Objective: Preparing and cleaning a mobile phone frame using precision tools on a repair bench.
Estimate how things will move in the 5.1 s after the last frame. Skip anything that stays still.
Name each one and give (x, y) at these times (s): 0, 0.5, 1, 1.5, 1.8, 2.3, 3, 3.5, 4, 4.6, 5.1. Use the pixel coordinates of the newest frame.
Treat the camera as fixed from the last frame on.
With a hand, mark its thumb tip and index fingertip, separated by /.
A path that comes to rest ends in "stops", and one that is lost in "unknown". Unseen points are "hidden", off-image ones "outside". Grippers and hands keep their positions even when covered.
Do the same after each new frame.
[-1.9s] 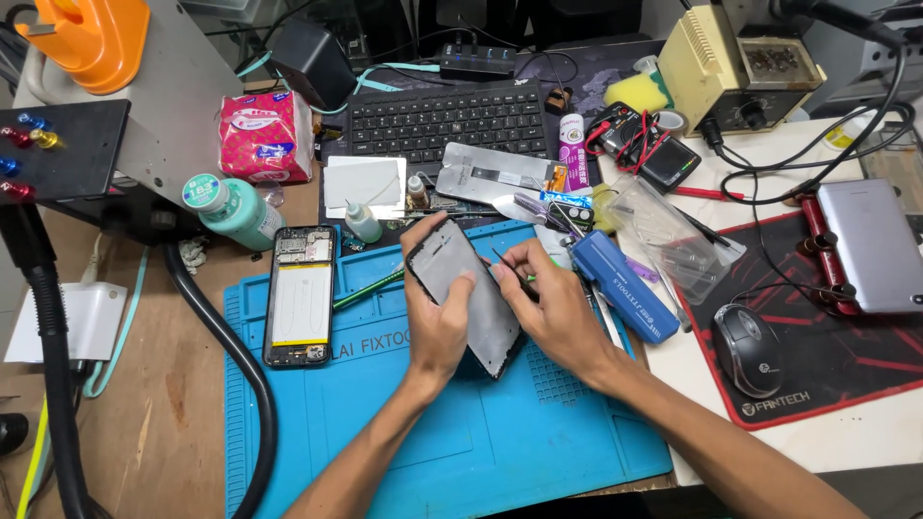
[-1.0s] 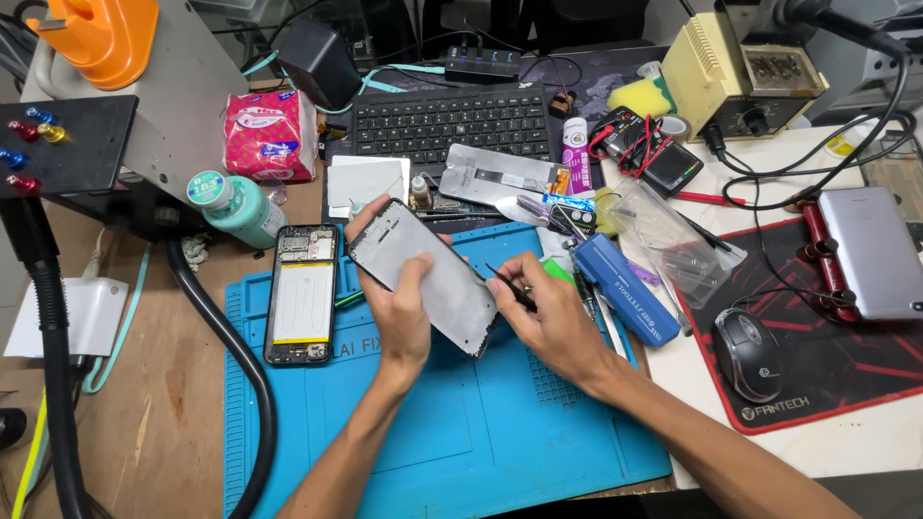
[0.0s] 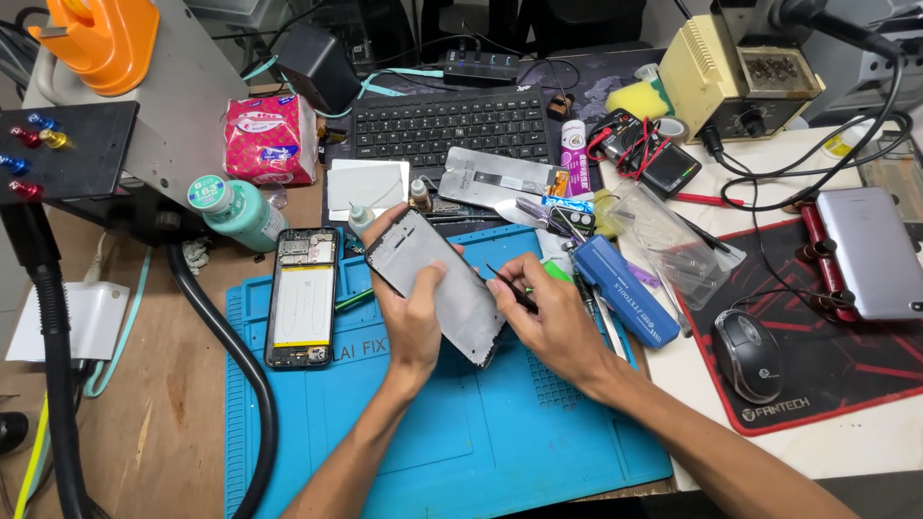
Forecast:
gray phone frame with black rim: (438, 285) (447, 291) (445, 292) (451, 293) (468, 301) (436, 283) (450, 293) (426, 281) (448, 292) (447, 291) (461, 300)
left hand: (447, 262)/(412, 201) (453, 272)/(429, 207) (453, 273)/(426, 209) (457, 278)/(434, 209) (462, 280)/(438, 214) (451, 264)/(406, 204) (456, 265)/(407, 202) (463, 267)/(410, 203) (456, 270)/(434, 205) (459, 270)/(434, 205) (464, 280)/(445, 213)

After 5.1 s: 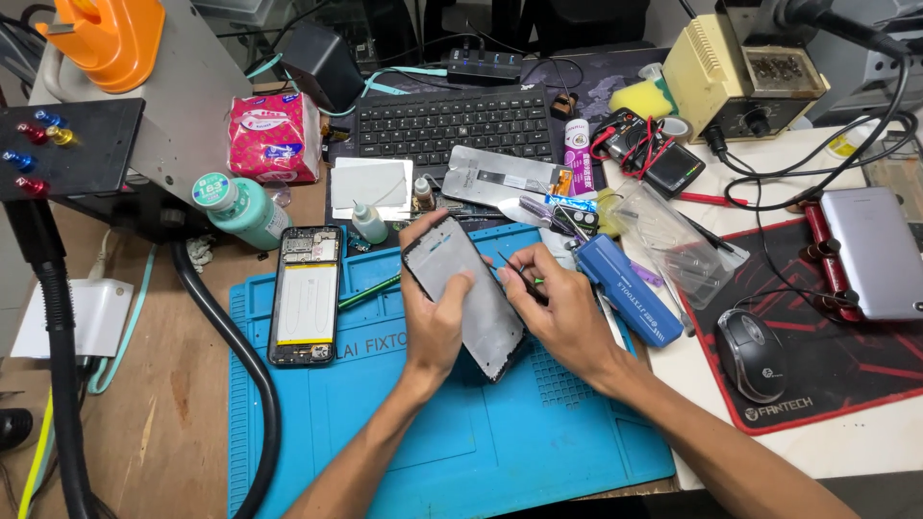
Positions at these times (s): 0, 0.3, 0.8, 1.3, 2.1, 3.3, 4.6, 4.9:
gray phone frame with black rim: (464, 297) (446, 284) (489, 312) (436, 277) (491, 314) (429, 275) (403, 266) (444, 287)
black precision tweezers: (525, 281) (523, 285) (542, 273) (522, 288) (542, 273) (524, 287) stops
left hand: (467, 277)/(449, 210) (456, 261)/(414, 200) (486, 291)/(475, 223) (446, 263)/(413, 194) (487, 293)/(473, 225) (440, 259)/(397, 197) (407, 249)/(344, 194) (454, 267)/(405, 206)

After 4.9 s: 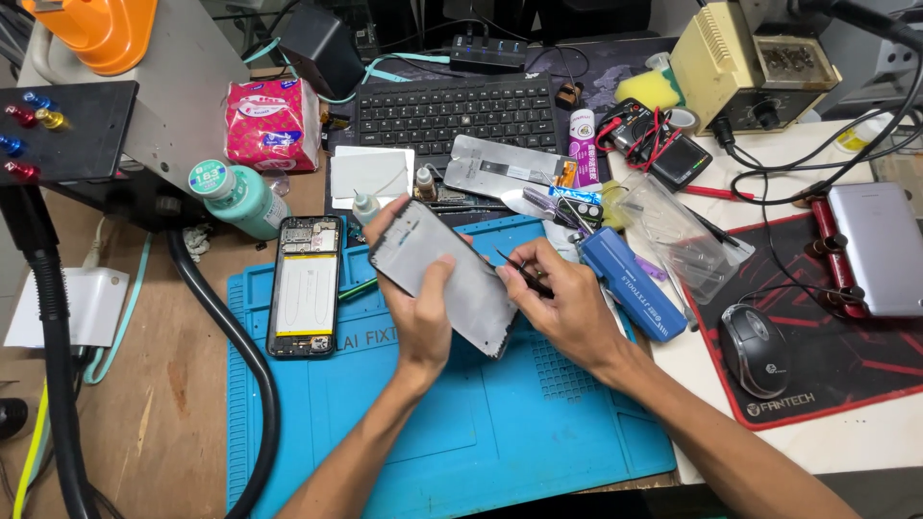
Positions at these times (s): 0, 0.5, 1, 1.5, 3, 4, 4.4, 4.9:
gray phone frame with black rim: (444, 278) (493, 304) (444, 278) (428, 269) (436, 273) (416, 262) (494, 308) (483, 300)
black precision tweezers: (529, 277) (546, 267) (529, 279) (526, 279) (526, 280) (527, 279) (544, 268) (541, 270)
left hand: (455, 258)/(405, 195) (494, 287)/(478, 220) (454, 255)/(394, 194) (474, 261)/(438, 197) (447, 261)/(412, 190) (474, 271)/(450, 203) (493, 285)/(476, 221) (484, 283)/(469, 213)
right hand: (505, 269)/(509, 271) (522, 253)/(525, 259) (505, 270)/(509, 272) (504, 269)/(508, 272) (504, 269)/(509, 274) (502, 273)/(506, 279) (522, 255)/(524, 260) (518, 256)/(522, 262)

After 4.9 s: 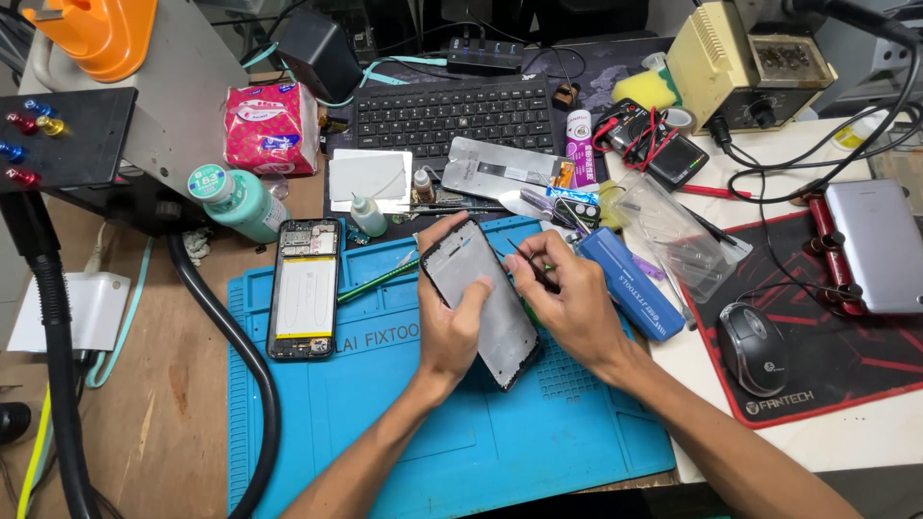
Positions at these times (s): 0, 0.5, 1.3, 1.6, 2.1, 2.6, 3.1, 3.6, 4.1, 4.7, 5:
gray phone frame with black rim: (480, 301) (491, 316) (481, 303) (436, 280) (390, 263) (449, 288) (410, 269) (490, 313) (414, 267) (402, 260) (400, 260)
black precision tweezers: (538, 271) (552, 260) (542, 271) (524, 284) (526, 284) (527, 280) (522, 279) (540, 267) (523, 280) stops
left hand: (481, 284)/(466, 215) (504, 289)/(502, 228) (484, 282)/(486, 214) (448, 258)/(412, 194) (394, 242)/(328, 191) (463, 258)/(414, 210) (456, 261)/(417, 205) (486, 289)/(471, 221) (431, 237)/(379, 186) (414, 234)/(353, 184) (413, 230)/(343, 188)
right hand: (515, 258)/(519, 264) (526, 246)/(530, 251) (520, 257)/(524, 260) (502, 276)/(506, 279) (503, 278)/(507, 283) (504, 273)/(507, 276) (500, 276)/(503, 280) (516, 259)/(519, 262) (499, 274)/(503, 277) stops

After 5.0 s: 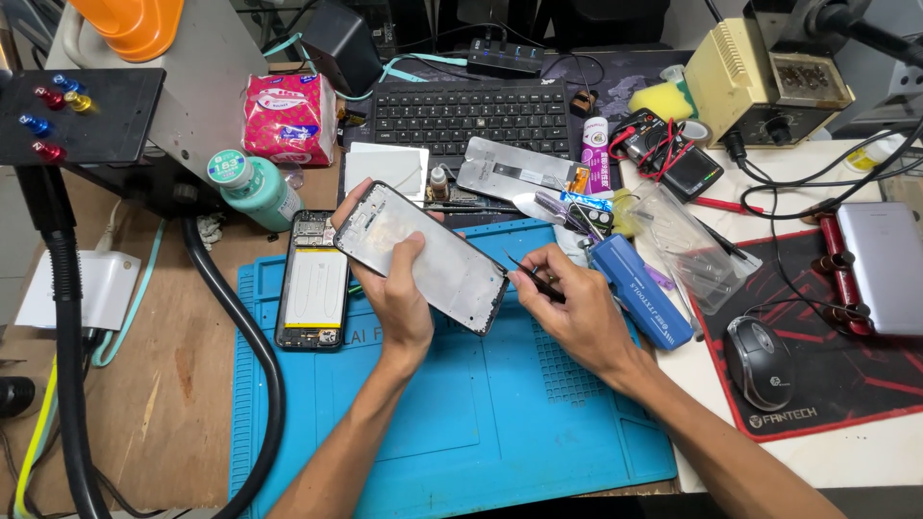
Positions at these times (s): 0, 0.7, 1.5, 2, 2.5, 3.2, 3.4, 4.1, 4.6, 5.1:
gray phone frame with black rim: (421, 257) (409, 253) (410, 254) (411, 254) (408, 253) (399, 251) (401, 252) (406, 256) (412, 259) (436, 269)
left hand: (436, 228)/(368, 182) (413, 233)/(350, 177) (414, 233)/(352, 178) (415, 235)/(354, 178) (412, 235)/(351, 177) (406, 233)/(334, 179) (408, 234)/(334, 177) (412, 239)/(338, 187) (415, 244)/(352, 187) (419, 232)/(357, 183)

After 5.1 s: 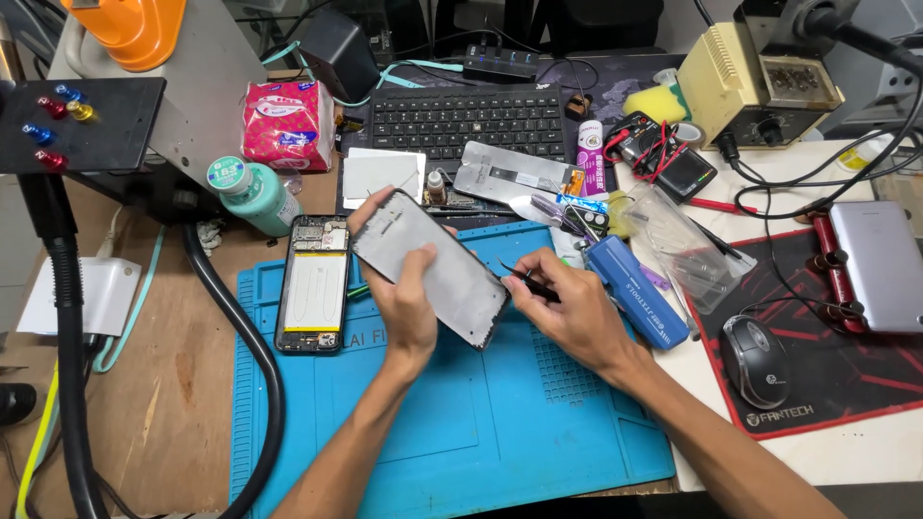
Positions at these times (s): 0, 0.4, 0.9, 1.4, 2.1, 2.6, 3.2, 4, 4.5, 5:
gray phone frame with black rim: (431, 268) (452, 282) (437, 271) (420, 263) (448, 274) (485, 300) (493, 304) (497, 308) (455, 279) (460, 286)
black precision tweezers: (534, 285) (536, 285) (535, 287) (534, 288) (536, 287) (547, 276) (551, 277) (553, 277) (540, 285) (537, 285)
left hand: (414, 232)/(352, 185) (455, 248)/(410, 195) (441, 248)/(395, 190) (457, 248)/(417, 190) (463, 256)/(431, 190) (487, 278)/(476, 210) (493, 284)/(481, 216) (494, 288)/(488, 220) (460, 263)/(426, 201) (468, 272)/(447, 204)
right hand: (511, 279)/(516, 280) (511, 280)/(518, 280) (514, 283)/(519, 283) (512, 282)/(519, 284) (514, 277)/(519, 280) (525, 265)/(528, 269) (527, 265)/(529, 270) (530, 264)/(533, 270) (512, 278)/(517, 281) (513, 276)/(517, 281)

